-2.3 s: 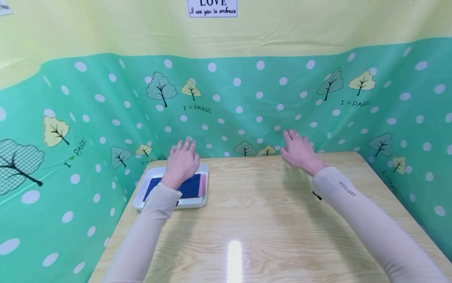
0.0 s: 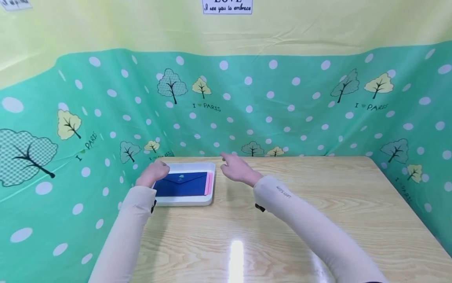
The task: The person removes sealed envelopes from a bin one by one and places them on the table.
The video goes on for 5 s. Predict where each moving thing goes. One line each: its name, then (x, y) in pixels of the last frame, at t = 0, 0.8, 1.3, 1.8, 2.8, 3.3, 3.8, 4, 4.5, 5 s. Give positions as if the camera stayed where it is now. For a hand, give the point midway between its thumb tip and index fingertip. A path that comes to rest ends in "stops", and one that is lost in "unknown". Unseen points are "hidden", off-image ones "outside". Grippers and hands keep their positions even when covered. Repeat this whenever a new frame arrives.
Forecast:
left hand: (161, 166) (157, 175) (160, 180) unknown
right hand: (218, 159) (202, 176) (198, 187) (199, 188) (200, 188) (203, 181) (203, 184) stops

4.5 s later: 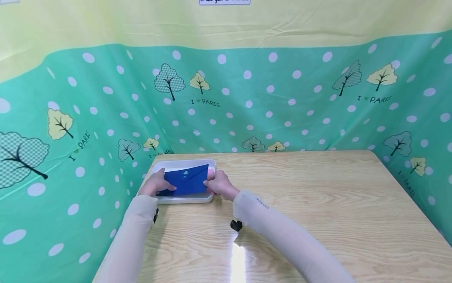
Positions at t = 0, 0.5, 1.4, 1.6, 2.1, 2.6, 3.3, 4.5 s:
dark blue envelope: (184, 181) (186, 179) (192, 177) (194, 177) (198, 175) (205, 174) (216, 172) (229, 169)
left hand: (165, 180) (166, 179) (169, 176) (170, 175) (173, 173) (177, 170) (203, 187) (212, 197)
right hand: (202, 186) (204, 184) (213, 177) (215, 177) (221, 176) (228, 175) (240, 178) (253, 171)

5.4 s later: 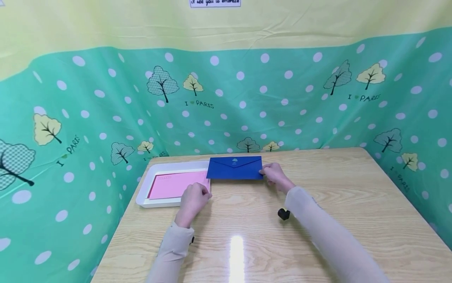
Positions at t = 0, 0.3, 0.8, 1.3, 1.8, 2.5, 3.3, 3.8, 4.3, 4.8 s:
right hand: (261, 173) (263, 173) (267, 172) (267, 173) (268, 173) (263, 170) (265, 169) (250, 178) stops

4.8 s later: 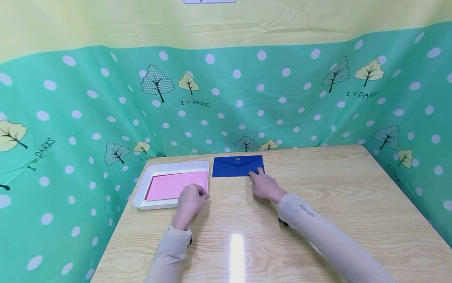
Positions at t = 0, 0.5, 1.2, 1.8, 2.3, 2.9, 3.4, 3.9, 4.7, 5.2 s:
left hand: (205, 198) (205, 198) (205, 199) (205, 199) (206, 198) (193, 193) (191, 195) (184, 190) (163, 179) (151, 178)
right hand: (250, 178) (250, 178) (250, 177) (250, 175) (249, 176) (241, 177) (238, 177) (233, 176) (216, 172) (207, 171)

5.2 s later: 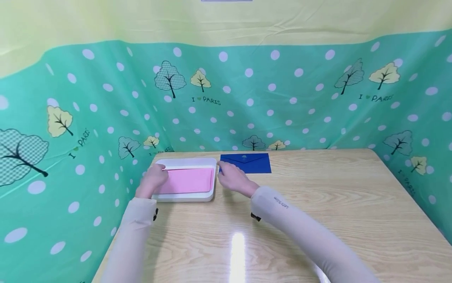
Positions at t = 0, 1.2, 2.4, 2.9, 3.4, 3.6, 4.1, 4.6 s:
right hand: (215, 167) (199, 177) (197, 180) (197, 178) (198, 179) (199, 180) (204, 181) (205, 181)

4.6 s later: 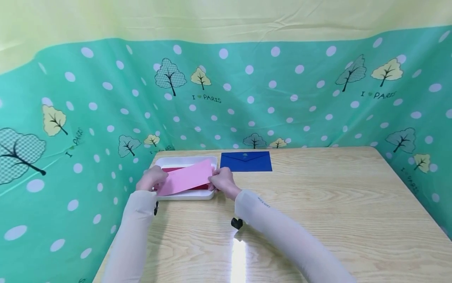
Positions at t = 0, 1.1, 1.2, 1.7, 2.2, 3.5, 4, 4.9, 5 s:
pink envelope: (186, 178) (197, 172) (199, 172) (207, 170) (215, 171) (234, 177) (238, 177) (246, 174) (247, 173)
left hand: (160, 180) (164, 184) (166, 182) (172, 177) (179, 175) (198, 180) (202, 180) (210, 186) (211, 188)
right hand: (206, 179) (221, 174) (223, 174) (232, 174) (241, 175) (261, 185) (265, 185) (274, 182) (275, 181)

